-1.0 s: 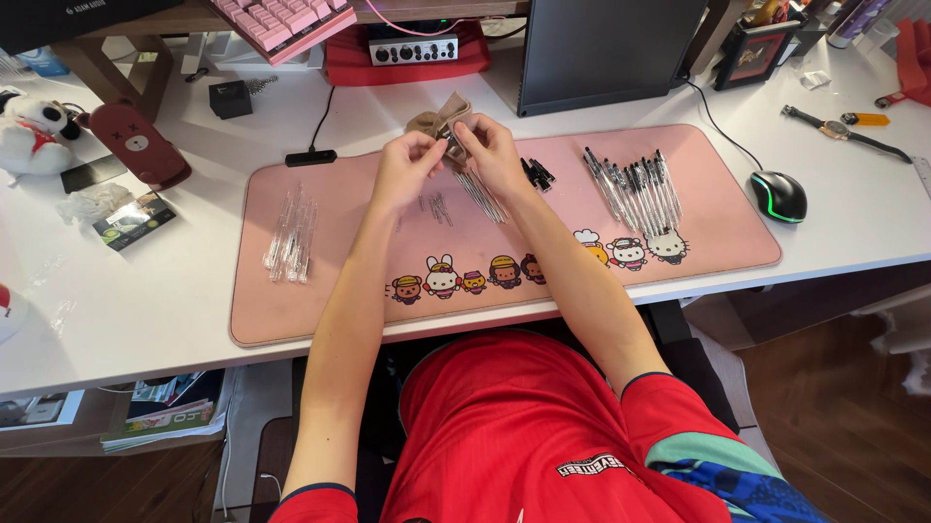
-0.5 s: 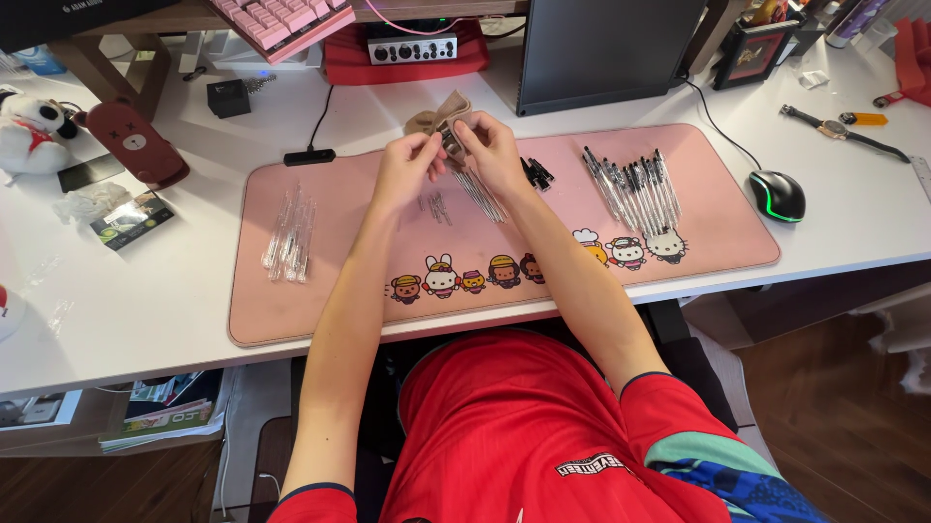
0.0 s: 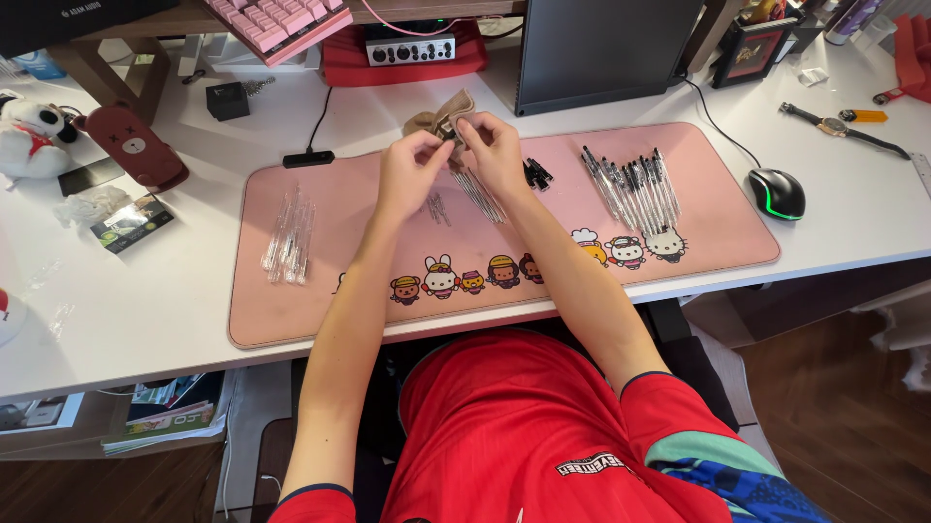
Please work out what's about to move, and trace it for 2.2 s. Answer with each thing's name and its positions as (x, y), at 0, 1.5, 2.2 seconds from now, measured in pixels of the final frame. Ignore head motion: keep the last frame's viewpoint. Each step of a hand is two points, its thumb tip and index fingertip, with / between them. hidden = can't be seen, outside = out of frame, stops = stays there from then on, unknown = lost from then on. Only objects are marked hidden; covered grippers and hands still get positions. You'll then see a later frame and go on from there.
brown cloth: (441, 119) (438, 132) (435, 143)
small black pen part: (448, 132) (396, 105) hidden
left hand: (452, 144)/(449, 151) (387, 119)/(398, 143) (423, 133)/(428, 149)
right hand: (457, 119)/(457, 132) (452, 91)/(453, 93) (445, 119)/(436, 112)

